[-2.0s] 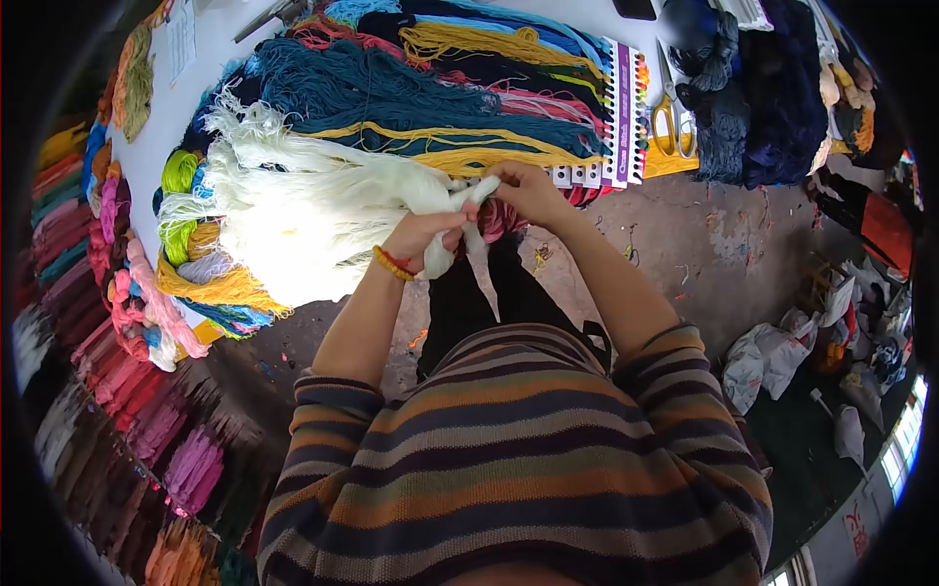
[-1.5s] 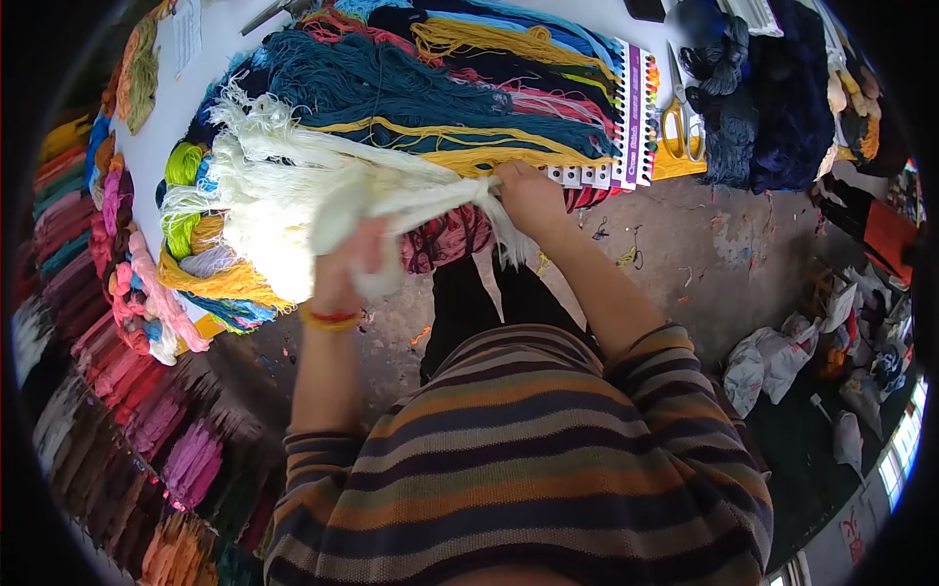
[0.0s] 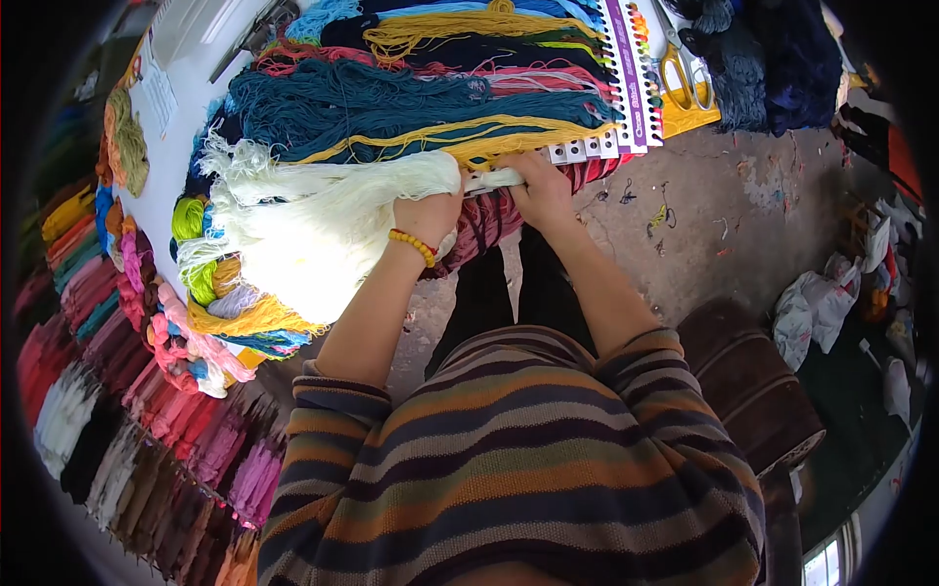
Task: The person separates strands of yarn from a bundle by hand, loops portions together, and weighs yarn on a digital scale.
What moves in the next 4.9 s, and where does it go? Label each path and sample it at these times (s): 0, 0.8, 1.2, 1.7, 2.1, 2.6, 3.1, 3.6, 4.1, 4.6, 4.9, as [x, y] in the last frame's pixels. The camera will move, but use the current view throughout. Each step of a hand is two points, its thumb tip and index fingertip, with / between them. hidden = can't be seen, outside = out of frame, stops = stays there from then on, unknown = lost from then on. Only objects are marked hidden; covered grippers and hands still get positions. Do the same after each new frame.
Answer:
large white yarn bundle: [323, 217] [230, 245] [182, 354] [169, 395] [166, 387] [184, 356] [163, 305] [210, 239] [325, 170] [312, 183] [322, 182]
small bunch of white yarn strands: [491, 180] [387, 155] [362, 159] [349, 153] [340, 150] [328, 145] [328, 145] [328, 145] hidden hidden hidden
small bunch of white yarn strands: hidden hidden hidden hidden [242, 328] [257, 304] [554, 147] [834, 162] [639, 120] [644, 116] [628, 131]
left hand: [473, 173]/[449, 170] [161, 177]/[172, 180] [168, 311]/[182, 307] [154, 369]/[153, 320] [156, 368]/[154, 320] [164, 316]/[166, 293] [38, 314]/[39, 311] [281, 197]/[299, 182] [492, 132]/[493, 147] [488, 177]/[492, 189] [497, 177]/[502, 189]
right hand: [512, 178]/[510, 162] [498, 191]/[495, 172] [432, 206]/[436, 179] [280, 305]/[294, 281] [252, 310]/[289, 253] [283, 299]/[302, 292] [871, 183]/[866, 184] [755, 103]/[735, 103] [527, 155]/[532, 142] [529, 138]/[540, 134] [516, 177]/[521, 166]

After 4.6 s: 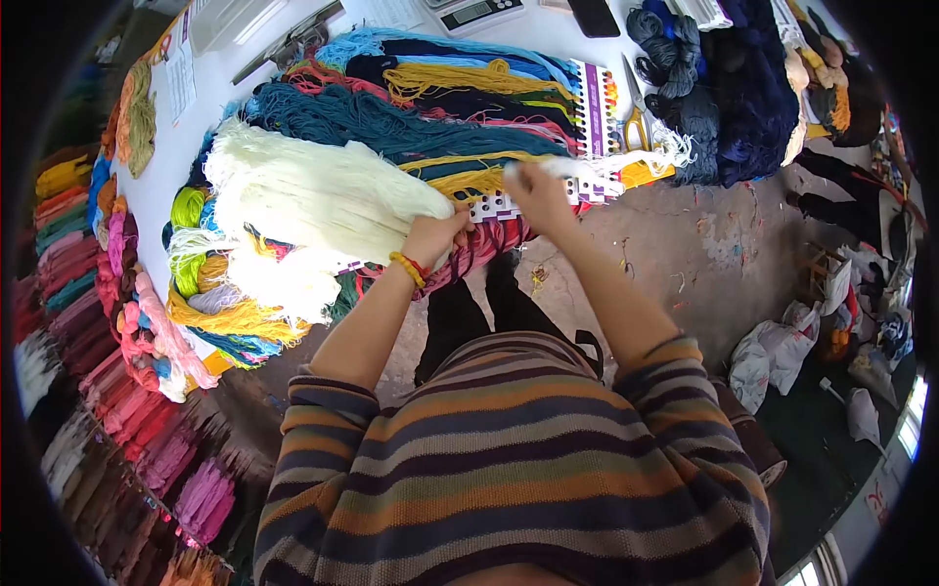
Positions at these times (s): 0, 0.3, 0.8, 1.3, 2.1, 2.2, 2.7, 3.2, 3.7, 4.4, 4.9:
large white yarn bundle: [320, 193] [327, 195] [332, 200] [334, 197] [322, 196] [322, 197] [332, 199] [329, 198] [329, 200] [282, 222] [338, 198]
small bunch of white yarn strands: [602, 167] [588, 179] [583, 181] [586, 182] [579, 196] [579, 197] [573, 198] [520, 241] [474, 216] [425, 207] [494, 196]
left hand: [468, 210]/[470, 222] [475, 212]/[478, 224] [480, 212]/[487, 215] [482, 212]/[484, 223] [439, 227]/[436, 222] [442, 230]/[439, 223] [472, 216]/[476, 224] [484, 218]/[487, 230] [465, 220]/[472, 230] [258, 250]/[266, 258] [472, 200]/[464, 196]
right hand: [506, 180]/[515, 179] [491, 212]/[496, 204] [492, 214]/[501, 207] [489, 205]/[495, 203] [510, 228]/[513, 205] [511, 228]/[514, 205] [511, 220]/[512, 203] [462, 293]/[468, 281] [490, 203]/[483, 197] [494, 205]/[492, 198] [507, 197]/[503, 184]

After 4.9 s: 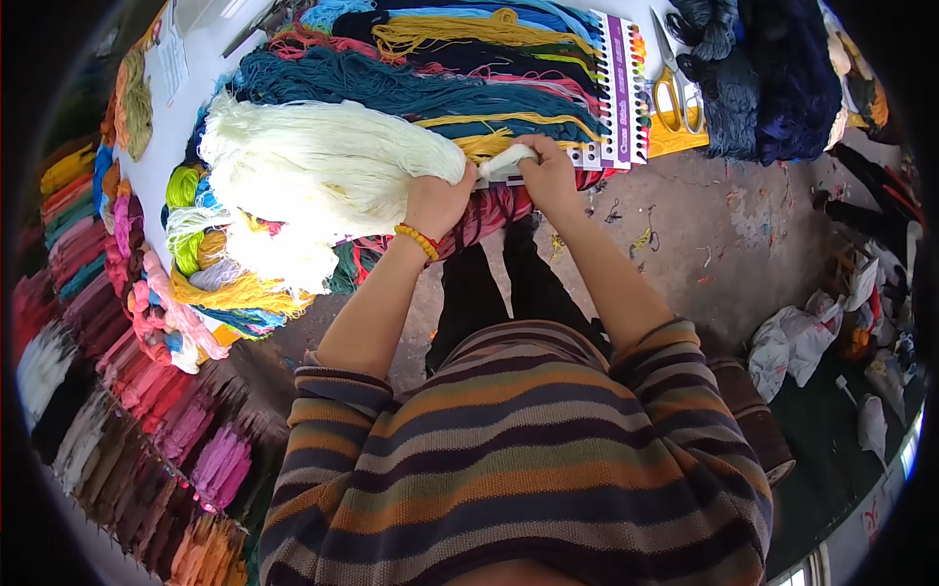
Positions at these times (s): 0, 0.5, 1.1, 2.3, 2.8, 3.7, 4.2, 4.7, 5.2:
large white yarn bundle: [323, 168] [328, 166] [289, 164] [155, 271] [246, 172] [310, 173] [331, 174] stops
small bunch of white yarn strands: [505, 158] [508, 160] [436, 176] hidden [388, 98] stops
small bunch of white yarn strands: hidden hidden hidden [324, 195] [459, 72] [631, 120] stops
left hand: [474, 164]/[467, 160] [477, 165]/[465, 167] [318, 202]/[314, 196] [188, 278]/[303, 105] [201, 180]/[219, 174] [490, 166]/[487, 188] [501, 174]/[506, 183] [506, 171]/[515, 183] [510, 174]/[505, 184]
right hand: [517, 161]/[512, 146] [521, 168]/[517, 153] [497, 182]/[497, 161] [324, 208]/[353, 174] [605, 52]/[574, 40] [513, 172]/[522, 166] stops

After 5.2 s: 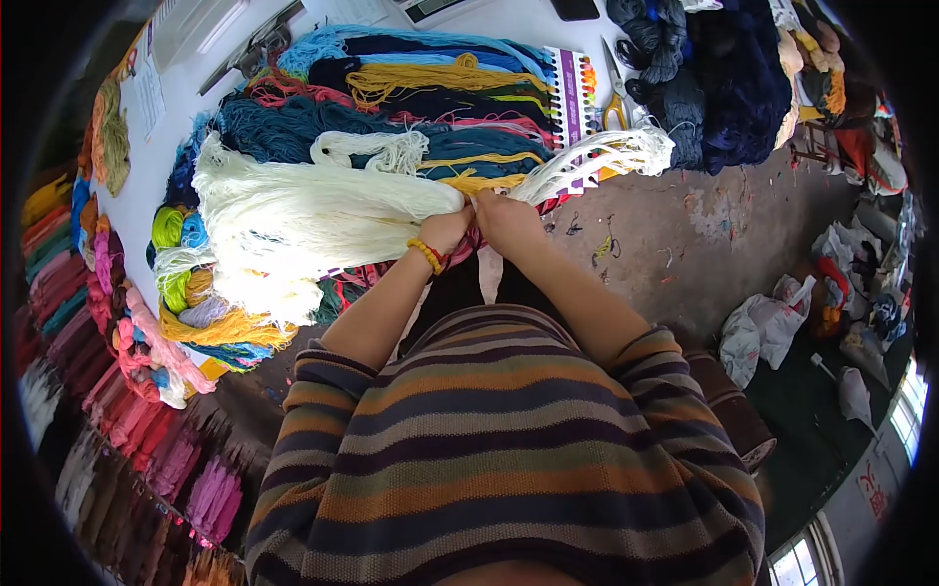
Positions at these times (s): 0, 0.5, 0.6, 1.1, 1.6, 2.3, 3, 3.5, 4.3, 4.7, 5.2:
large white yarn bundle: [317, 220] [318, 215] [319, 216] [308, 216] [311, 215] [315, 219] [317, 215] [315, 220] [334, 205] [330, 199] [318, 203]
small bunch of white yarn strands: [584, 152] [589, 154] [587, 156] [573, 181] [568, 181] [569, 180] [470, 232] [453, 211] [476, 199] [483, 190] [474, 201]
left hand: [475, 209]/[471, 218] [477, 206]/[469, 218] [474, 208]/[466, 224] [428, 224]/[421, 207] [445, 213]/[445, 211] [469, 216]/[481, 200] [469, 220]/[474, 195] [449, 242]/[455, 227] [463, 201]/[454, 195] [460, 189]/[451, 201] [442, 199]/[413, 205]
right hand: [480, 207]/[488, 203] [485, 207]/[490, 191] [492, 218]/[497, 195] [504, 217]/[504, 196] [505, 203]/[505, 190] [513, 190]/[506, 191] [473, 215]/[468, 203] [483, 202]/[479, 193] [485, 205]/[480, 199] [493, 190]/[489, 181] [493, 204]/[492, 188]

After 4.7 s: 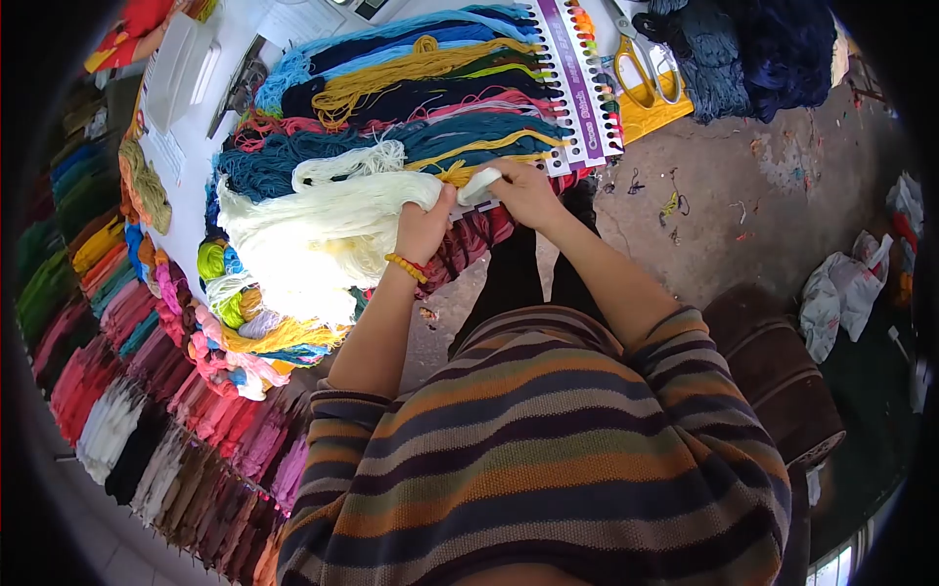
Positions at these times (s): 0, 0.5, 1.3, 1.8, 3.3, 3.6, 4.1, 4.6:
large white yarn bundle: [320, 229] [315, 231] [237, 309] [213, 381] [312, 237] [322, 237] [330, 234] [313, 236]
small bunch of white yarn strands: [477, 183] [472, 196] [377, 215] hidden hidden hidden hidden hidden
small bunch of white yarn strands: hidden hidden hidden [285, 331] [574, 163] [572, 164] [576, 162] [581, 164]
left hand: [451, 188]/[451, 198] [436, 200]/[416, 208] [207, 273]/[235, 264] [213, 403]/[270, 264] [476, 203]/[490, 205] [489, 199]/[497, 197] [491, 199]/[497, 202] [487, 197]/[501, 187]
right hand: [487, 181]/[483, 171] [494, 195]/[490, 178] [467, 208]/[470, 192] [301, 330]/[301, 302] [490, 199]/[499, 192] [493, 200]/[504, 192] [491, 198]/[503, 190] [497, 204]/[505, 194]

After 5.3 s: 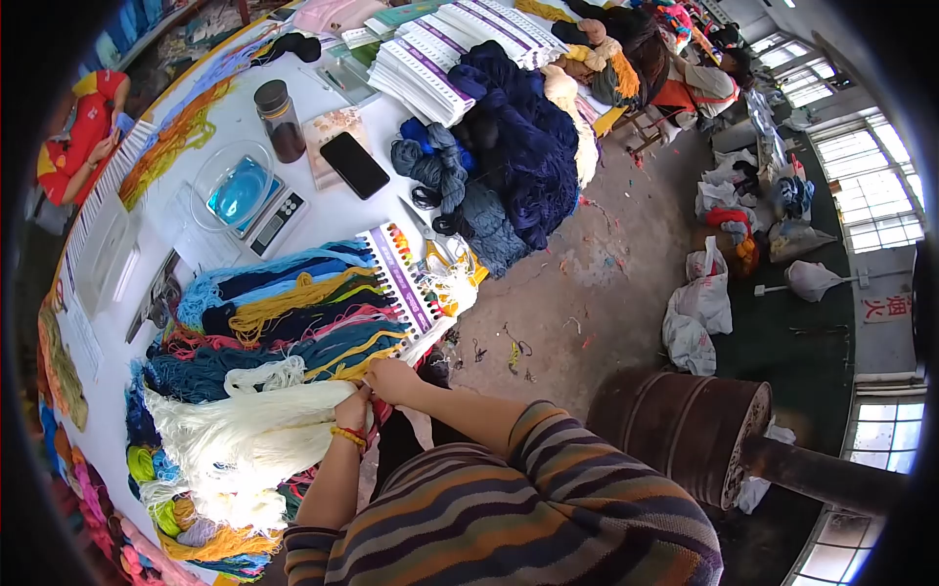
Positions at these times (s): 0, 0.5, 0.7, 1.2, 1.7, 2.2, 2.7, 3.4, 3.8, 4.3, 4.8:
large white yarn bundle: [246, 432] [238, 436] [239, 436] [246, 437] [251, 437] [252, 433] [253, 436] [251, 429] [261, 422] [261, 415] [231, 432]
small bunch of white yarn strands: [428, 338] [433, 336] [429, 342] [427, 342] [422, 347] [418, 354] [359, 390] [347, 392] [369, 367] [372, 372] [328, 400]
left hand: [368, 386]/[370, 386] [330, 396]/[333, 404] [335, 406]/[328, 407] [341, 398]/[327, 387] [359, 380]/[359, 370] [360, 388]/[360, 370] [356, 416]/[358, 401] [322, 406]/[317, 404] [351, 380]/[347, 385] [355, 377]/[344, 386] [253, 447]/[239, 437]
right hand: [369, 380]/[375, 373] [385, 385]/[383, 364] [386, 385]/[379, 365] [386, 375]/[382, 361] [379, 374]/[382, 374] [366, 391]/[361, 386] [372, 376]/[366, 371] [368, 384]/[366, 379] [375, 363]/[369, 358] [381, 373]/[377, 362] [373, 381]/[366, 371]

